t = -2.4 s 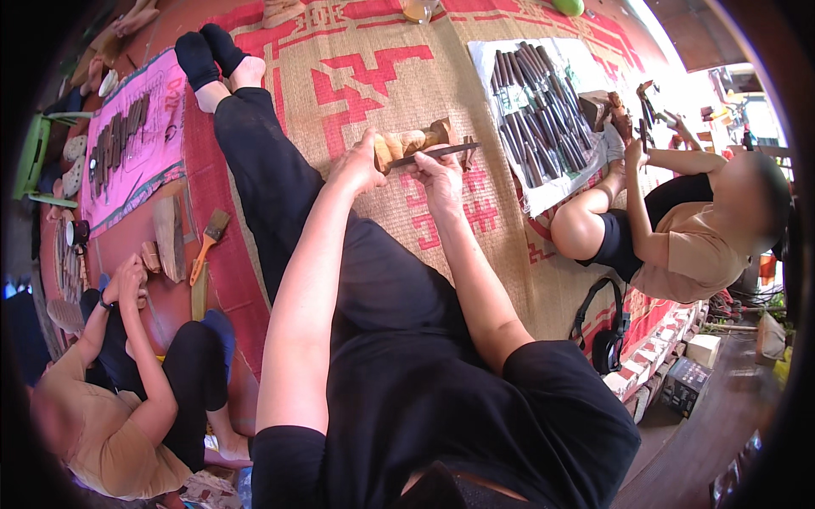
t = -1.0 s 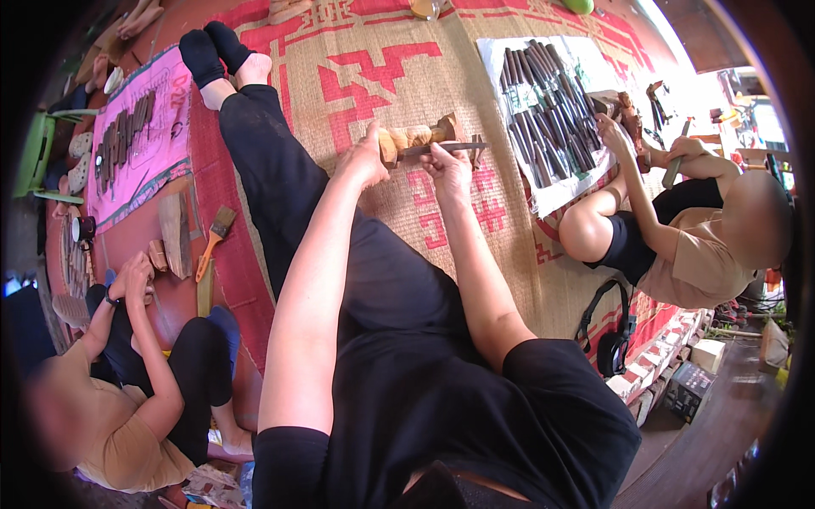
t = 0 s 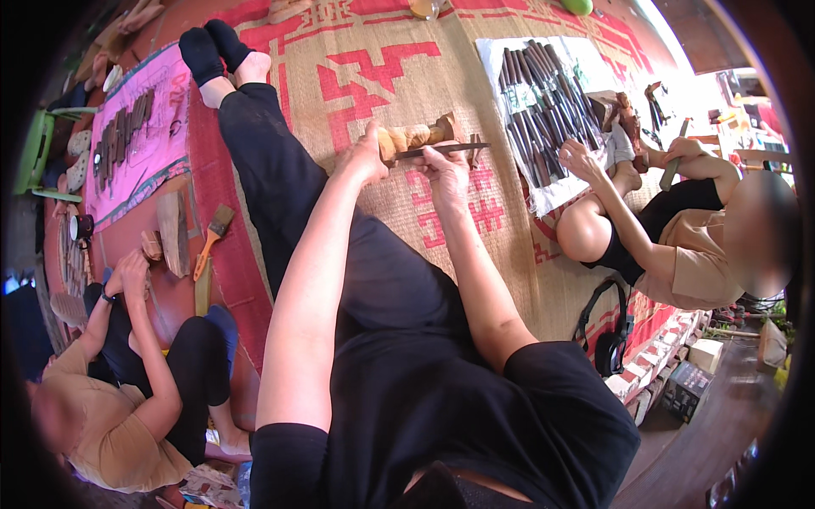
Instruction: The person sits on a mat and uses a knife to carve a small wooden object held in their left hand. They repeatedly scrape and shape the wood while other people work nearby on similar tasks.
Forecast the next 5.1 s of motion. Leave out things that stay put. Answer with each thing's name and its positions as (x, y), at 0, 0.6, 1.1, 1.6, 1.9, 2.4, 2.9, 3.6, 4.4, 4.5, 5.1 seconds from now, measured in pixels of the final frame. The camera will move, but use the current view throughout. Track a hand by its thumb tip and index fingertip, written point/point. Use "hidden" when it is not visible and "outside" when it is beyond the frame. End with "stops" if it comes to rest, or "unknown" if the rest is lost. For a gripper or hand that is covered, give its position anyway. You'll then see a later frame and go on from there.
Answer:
long flat metal carving knife: (441, 149) (446, 146) (441, 148) (440, 146) (445, 143) (434, 139) (445, 132) (444, 135) (436, 140) stops
right hand: (428, 149)/(433, 148) (431, 145)/(435, 143) (431, 145)/(436, 145) (426, 144)/(433, 139) (430, 141)/(436, 138) (423, 137)/(428, 135) (425, 133)/(430, 132) (425, 135)/(430, 132) (423, 141)/(429, 137) (424, 144)/(429, 140) (420, 146)/(426, 145)

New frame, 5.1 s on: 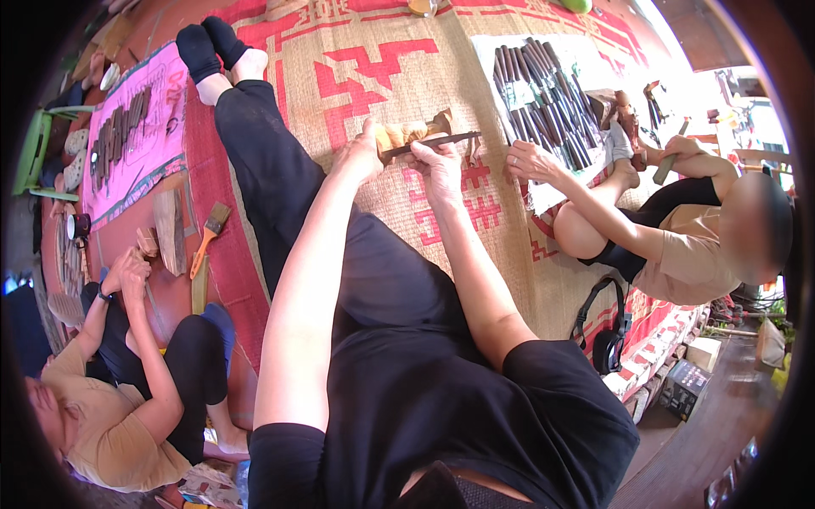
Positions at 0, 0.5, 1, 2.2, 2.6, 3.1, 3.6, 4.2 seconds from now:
right hand: (419, 143)/(424, 142) (424, 144)/(429, 144) (429, 145)/(435, 144) (426, 143)/(431, 142) (405, 142)/(411, 141) stops

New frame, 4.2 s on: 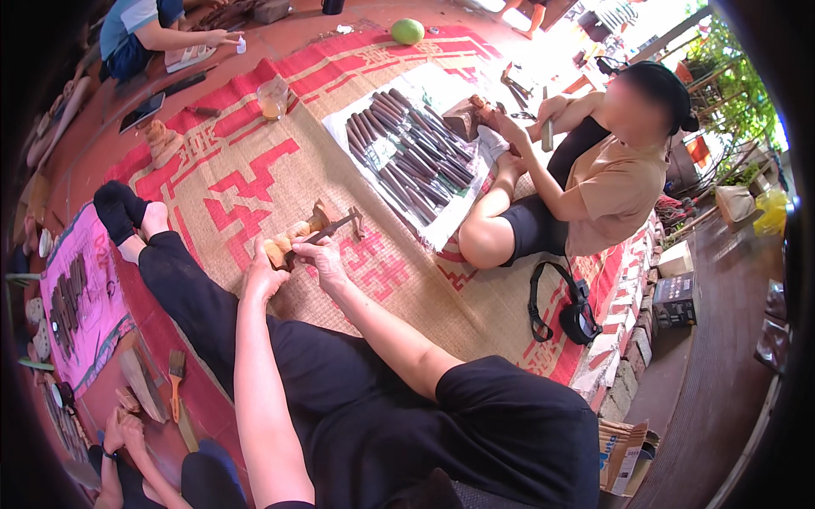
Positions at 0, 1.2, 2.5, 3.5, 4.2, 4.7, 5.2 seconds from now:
long flat metal carving knife: (323, 233) (321, 237) (324, 231) (313, 224) (308, 218) (317, 222) (318, 225)

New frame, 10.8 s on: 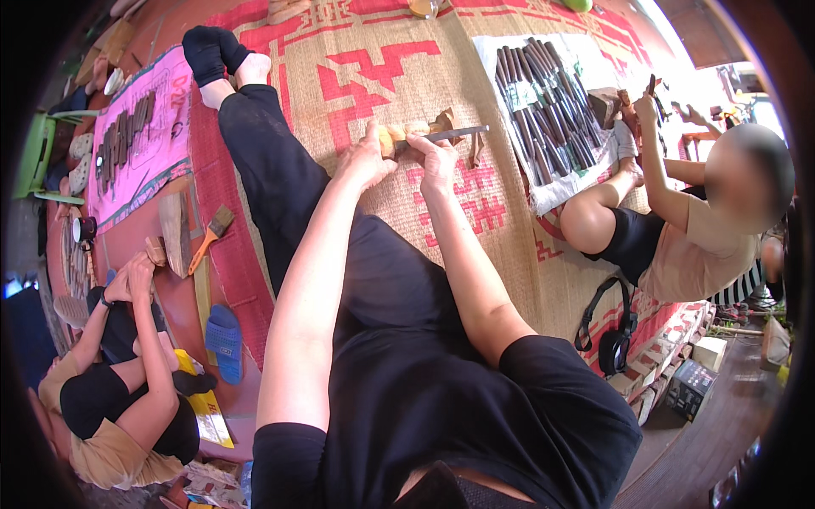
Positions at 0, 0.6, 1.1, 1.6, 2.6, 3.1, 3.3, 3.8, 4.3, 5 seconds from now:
carved wooden figurine: (415, 132) (415, 132) (414, 132) (407, 143) (407, 140) (412, 147) (419, 148) stops
long flat metal carving knife: (442, 136) (439, 131) (441, 127) (431, 118) (438, 124) (440, 128) (449, 139) (451, 158) stops
left hand: (394, 166)/(371, 118) (395, 168)/(370, 117) (394, 166)/(373, 122) (397, 165)/(371, 117) (395, 162)/(369, 125) (399, 172)/(379, 139) (397, 183)/(383, 148) (394, 189)/(385, 153) stops
right hand: (411, 136)/(415, 130) (406, 134)/(411, 130) (409, 132)/(413, 131) (404, 127)/(406, 130) (410, 129)/(411, 131) (411, 137)/(412, 135) (417, 152)/(420, 146) (422, 163)/(427, 165) (417, 171)/(420, 170) (424, 168)/(425, 166)

